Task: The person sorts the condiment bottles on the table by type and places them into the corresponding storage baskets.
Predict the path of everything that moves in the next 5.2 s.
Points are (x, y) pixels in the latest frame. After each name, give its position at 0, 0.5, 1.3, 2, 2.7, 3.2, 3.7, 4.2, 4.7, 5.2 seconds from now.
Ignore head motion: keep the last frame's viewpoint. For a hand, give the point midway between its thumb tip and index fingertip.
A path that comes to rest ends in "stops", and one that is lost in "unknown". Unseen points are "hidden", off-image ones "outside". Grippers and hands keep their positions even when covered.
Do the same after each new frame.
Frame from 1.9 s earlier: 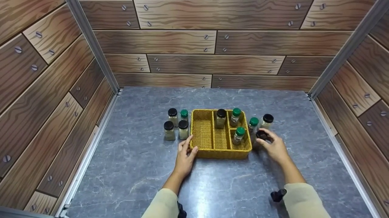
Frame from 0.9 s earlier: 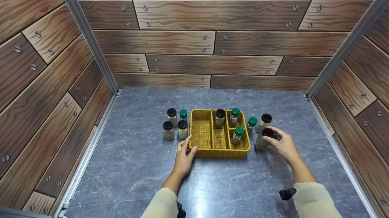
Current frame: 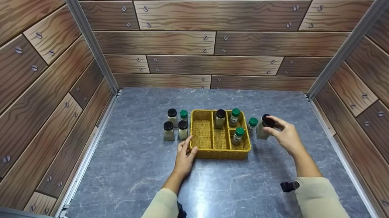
black-capped bottle of dark spice: (265, 129) (256, 123) (234, 119) (221, 126) stops
right hand: (269, 124) (259, 119) (237, 117) (224, 123) (222, 127) (223, 126) (224, 125) (226, 125) (234, 122) (247, 120)

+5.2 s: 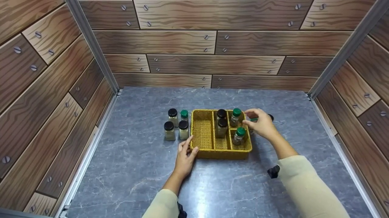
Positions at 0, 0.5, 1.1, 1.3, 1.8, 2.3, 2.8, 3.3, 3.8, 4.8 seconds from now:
right hand: (248, 120) (256, 120) (256, 122) (256, 123) (256, 123) (257, 123) (257, 125) (258, 126) stops

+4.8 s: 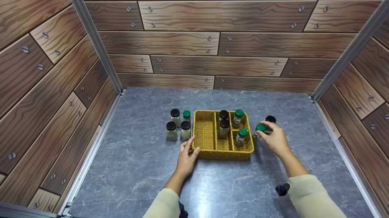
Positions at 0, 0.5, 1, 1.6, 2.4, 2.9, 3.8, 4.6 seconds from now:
green-capped spice bottle: (258, 131) (262, 132) (262, 133) (258, 136) (248, 140) (244, 142) stops
right hand: (262, 129) (264, 128) (265, 128) (262, 132) (252, 136) (248, 138) (245, 142) (245, 142)

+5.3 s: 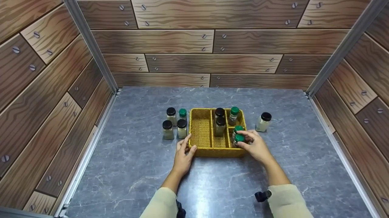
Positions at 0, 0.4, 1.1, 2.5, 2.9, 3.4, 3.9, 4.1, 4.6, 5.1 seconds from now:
right hand: (242, 139) (242, 139) (243, 139) (267, 127) (271, 122) (268, 117) stops

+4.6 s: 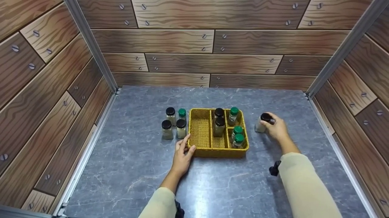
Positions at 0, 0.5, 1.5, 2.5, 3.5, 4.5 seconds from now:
black-capped bottle of white powder: (263, 123) (263, 123) (260, 114) (238, 105) (209, 108) (202, 116)
right hand: (266, 120) (267, 119) (263, 110) (241, 100) (212, 105) (204, 113)

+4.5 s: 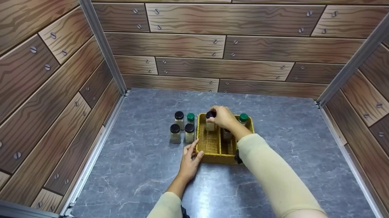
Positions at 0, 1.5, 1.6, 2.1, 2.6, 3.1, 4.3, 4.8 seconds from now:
right hand: (213, 118) (214, 120) (214, 119) (217, 118) (234, 126) (248, 138) (255, 148) (255, 148)

